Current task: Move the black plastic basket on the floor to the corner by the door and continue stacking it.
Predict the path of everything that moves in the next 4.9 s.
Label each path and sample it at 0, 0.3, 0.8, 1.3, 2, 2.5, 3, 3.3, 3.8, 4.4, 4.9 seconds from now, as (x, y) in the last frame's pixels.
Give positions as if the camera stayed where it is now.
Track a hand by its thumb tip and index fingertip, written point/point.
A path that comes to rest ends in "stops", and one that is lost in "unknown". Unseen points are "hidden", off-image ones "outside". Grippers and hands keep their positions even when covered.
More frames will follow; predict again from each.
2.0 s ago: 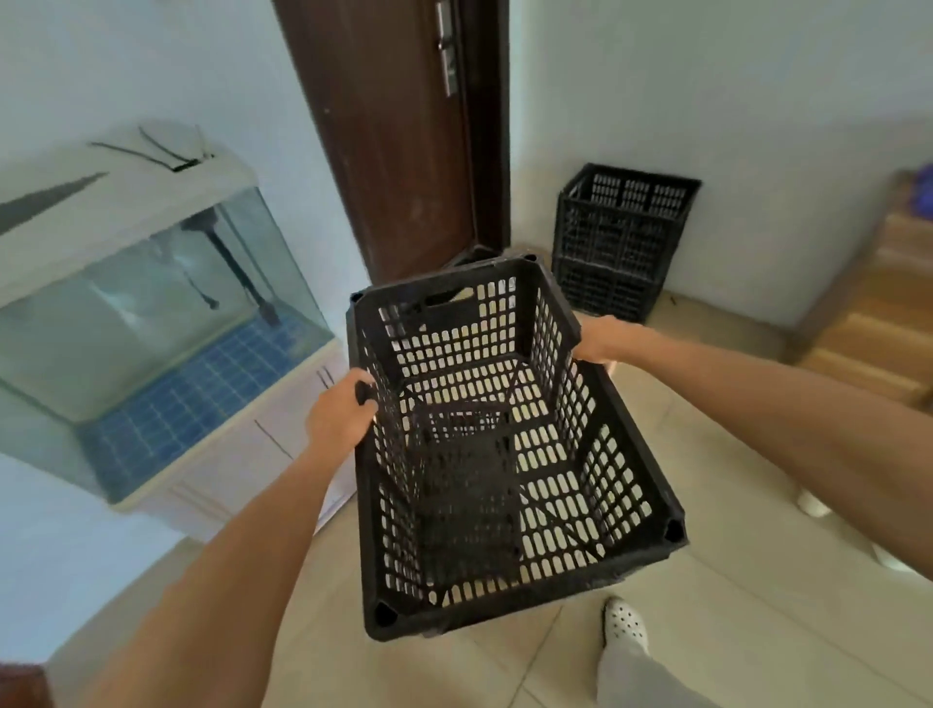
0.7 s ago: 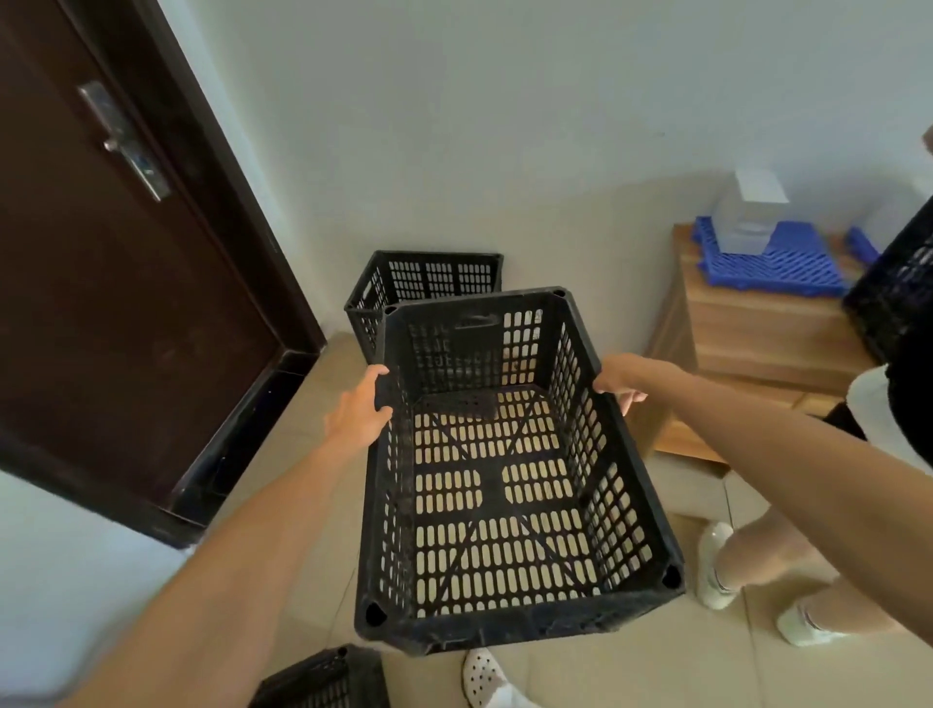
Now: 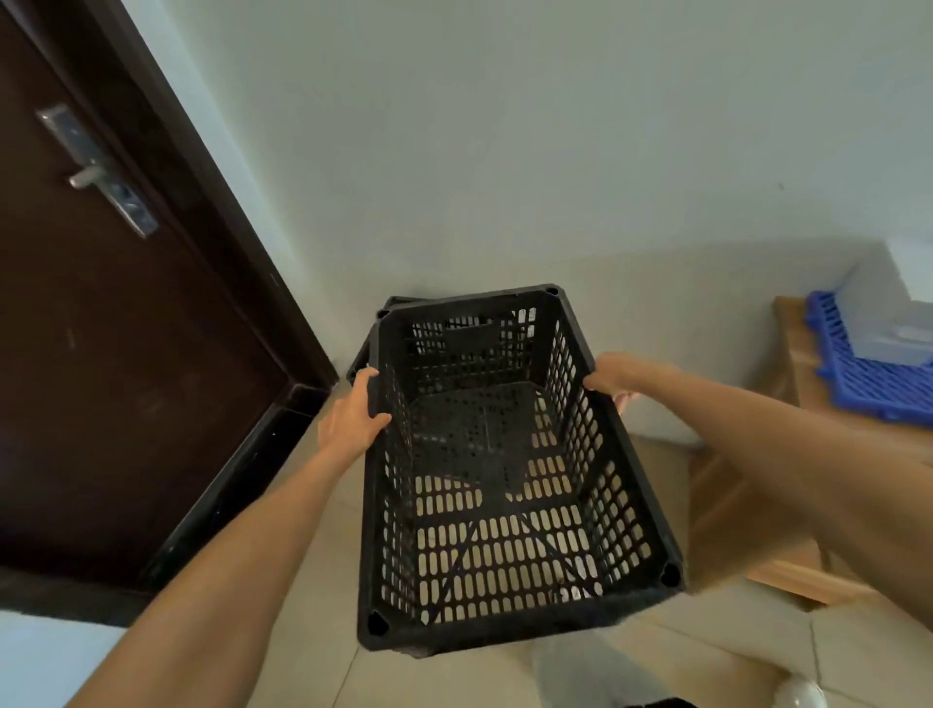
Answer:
black plastic basket: (499, 467) (494, 378) (452, 306) (438, 287) (450, 276) (458, 283) (455, 285) (457, 278) (455, 271) stops
left hand: (389, 414)/(377, 373) (383, 343)/(369, 319) (356, 296)/(332, 275) (348, 289)/(323, 278) (384, 301)/(348, 294) (392, 305)/(358, 302) (393, 306)/(356, 302) (397, 300)/(362, 295) (403, 301)/(375, 280) (509, 304)/(493, 330) (505, 306)/(498, 328)
right hand: (581, 382)/(587, 391) (553, 291)/(559, 305) (492, 239)/(498, 241) (459, 225)/(464, 227) (439, 223)/(437, 228) (449, 229)/(446, 235) (448, 227)/(446, 233) (449, 223)/(446, 227) (467, 234)/(449, 222) (510, 277)/(507, 288) (512, 276)/(507, 284)

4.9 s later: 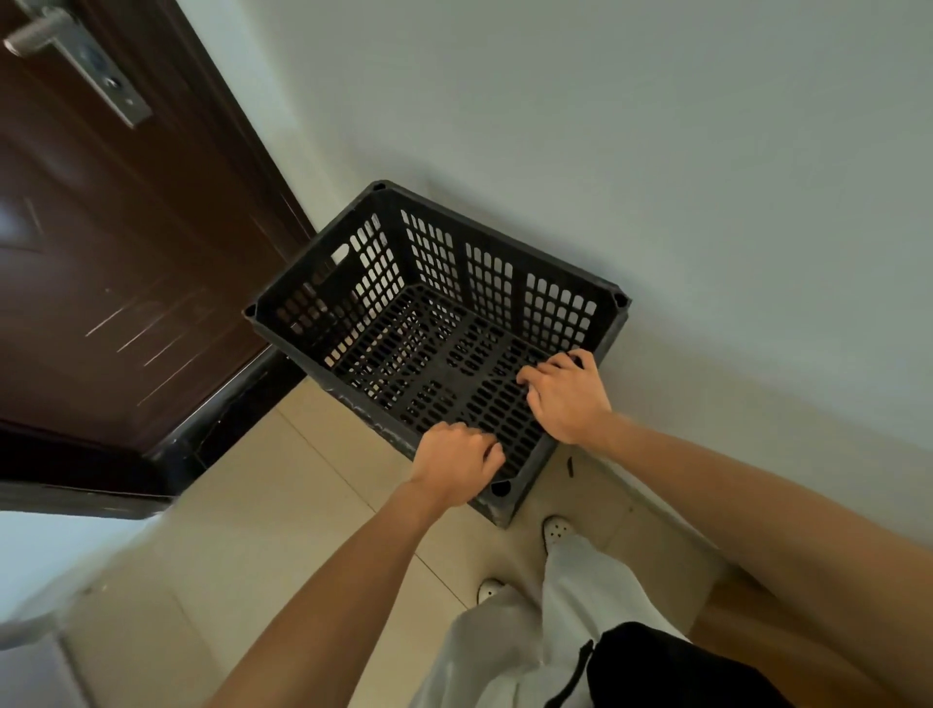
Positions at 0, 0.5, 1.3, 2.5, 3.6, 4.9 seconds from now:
black plastic basket: (440, 345) (443, 347) (421, 339) (423, 321) (421, 333) (407, 333)
left hand: (497, 440)/(478, 461) (407, 396)/(415, 386) (282, 309)/(272, 264) (320, 284)/(322, 227) (483, 245)/(482, 233) (521, 326)/(556, 330)
right hand: (531, 384)/(526, 382) (463, 378)/(456, 357) (295, 361)/(319, 333) (311, 327)/(327, 305) (497, 235)/(531, 260) (537, 382)/(564, 380)

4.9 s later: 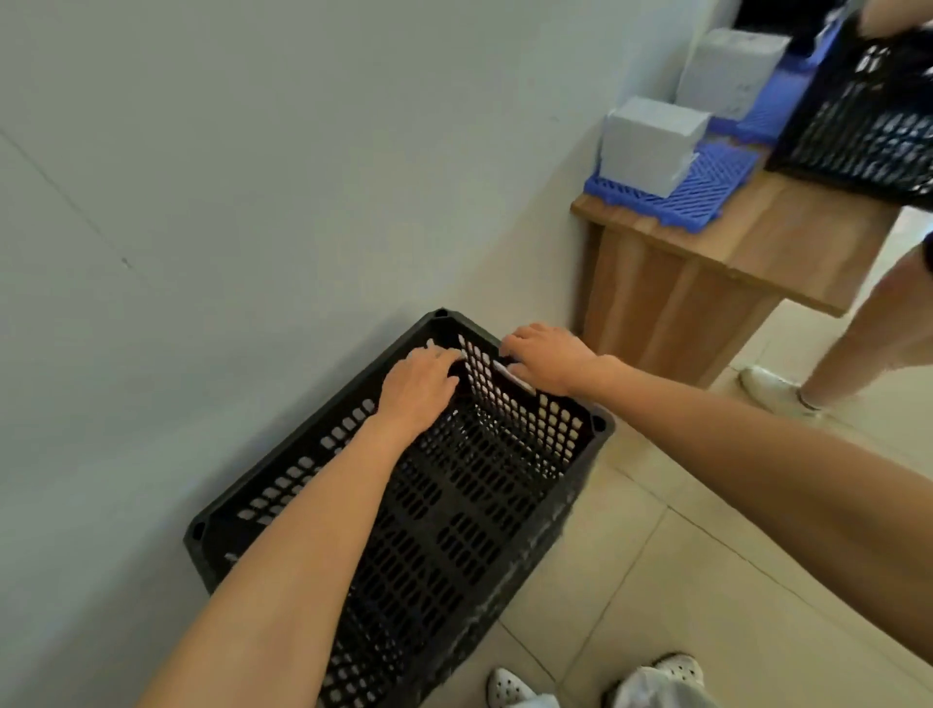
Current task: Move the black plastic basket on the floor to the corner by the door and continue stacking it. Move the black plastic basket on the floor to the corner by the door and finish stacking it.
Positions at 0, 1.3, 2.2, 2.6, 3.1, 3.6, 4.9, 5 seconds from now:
left hand: (453, 374)/(459, 350) outside outside unknown
right hand: (508, 364)/(502, 349) outside outside unknown

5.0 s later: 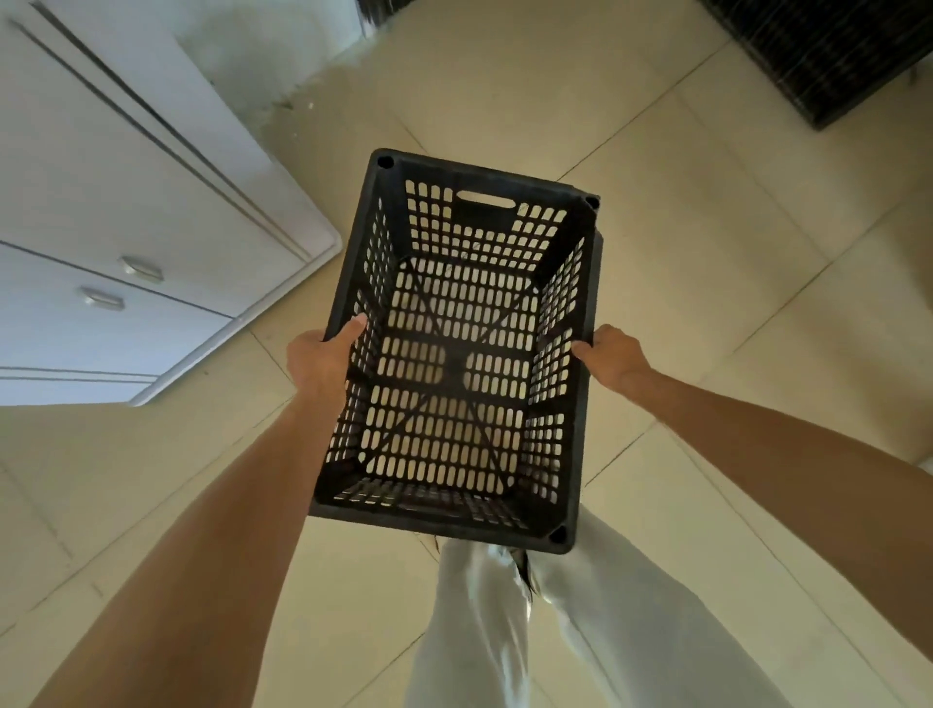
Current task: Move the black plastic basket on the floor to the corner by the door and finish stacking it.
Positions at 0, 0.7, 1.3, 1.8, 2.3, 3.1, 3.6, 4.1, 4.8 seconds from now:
black plastic basket: (458, 355) (604, 264) outside hidden hidden hidden hidden hidden hidden
left hand: (361, 317)/(348, 346) outside unknown
right hand: (575, 339)/(591, 345) outside unknown

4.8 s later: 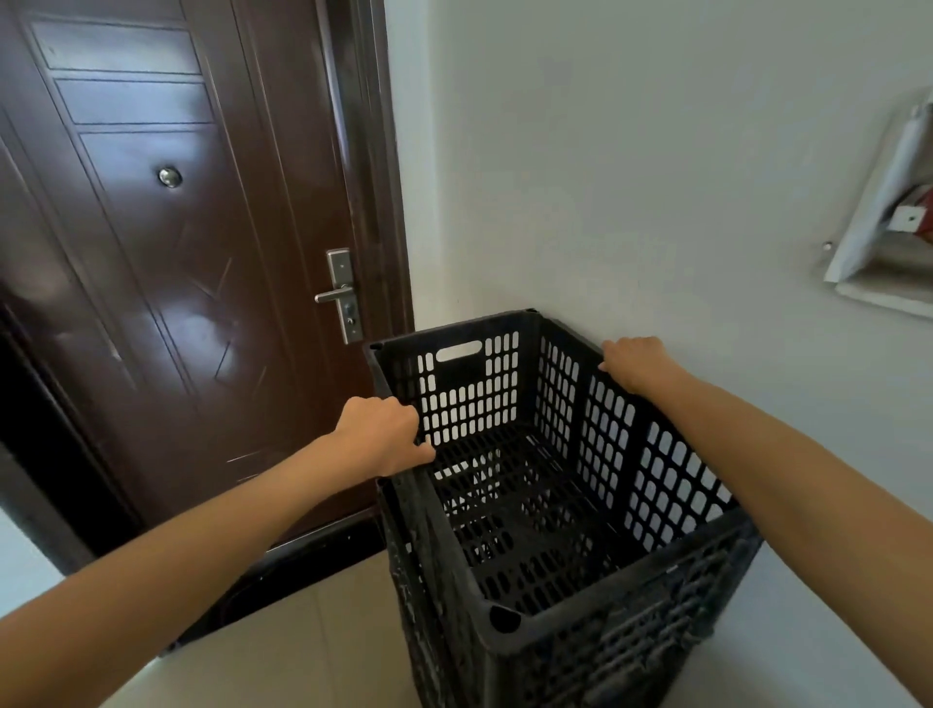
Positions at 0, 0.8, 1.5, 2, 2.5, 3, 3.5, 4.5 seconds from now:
black plastic basket: (551, 504) (527, 513) (442, 489) (418, 488) (414, 482) (429, 477) (417, 483) (495, 454)
left hand: (433, 436)/(392, 437) (444, 427)/(395, 428) (403, 421)/(415, 431) (390, 435)/(404, 437) (394, 424)/(406, 441) (453, 438)/(482, 447) (418, 375)/(437, 359) (457, 359)/(458, 312)
right hand: (600, 359)/(615, 355) (579, 381)/(575, 350) (400, 469)/(433, 444) (429, 511)/(427, 481) (411, 492)/(430, 475) (413, 499)/(459, 488) (372, 447)/(421, 427) (470, 353)/(463, 314)

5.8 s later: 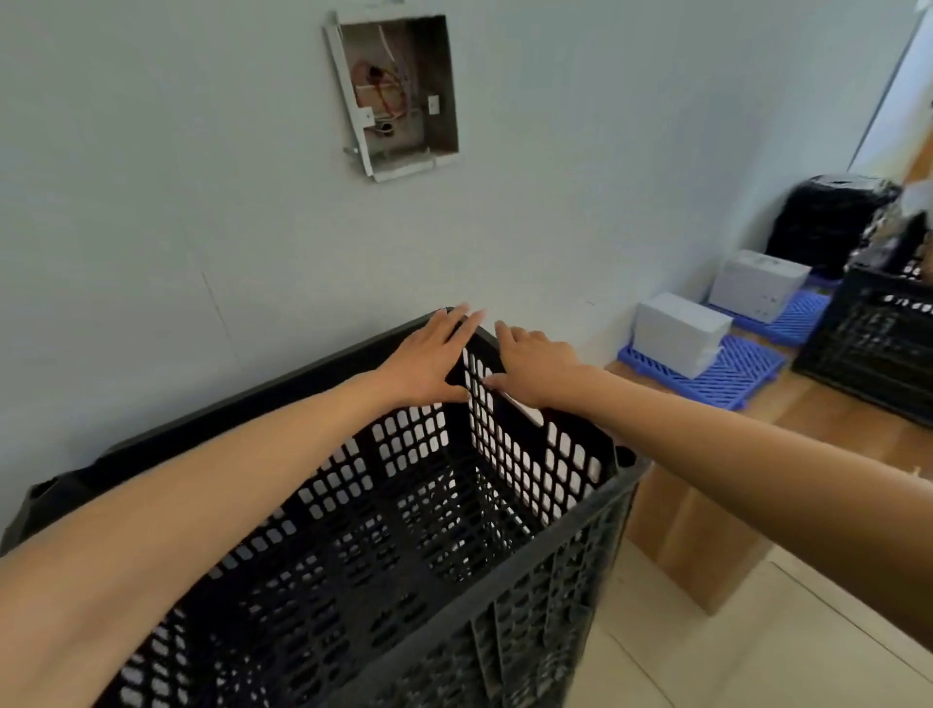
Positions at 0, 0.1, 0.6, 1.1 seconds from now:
black plastic basket: (372, 533) (391, 522) (388, 521) (384, 545)
left hand: (470, 393)/(478, 307) (483, 387)/(493, 299) (479, 391)/(500, 306) (470, 394)/(483, 314)
right hand: (483, 375)/(499, 316) (483, 389)/(501, 324) (504, 384)/(498, 331) (501, 391)/(501, 325)

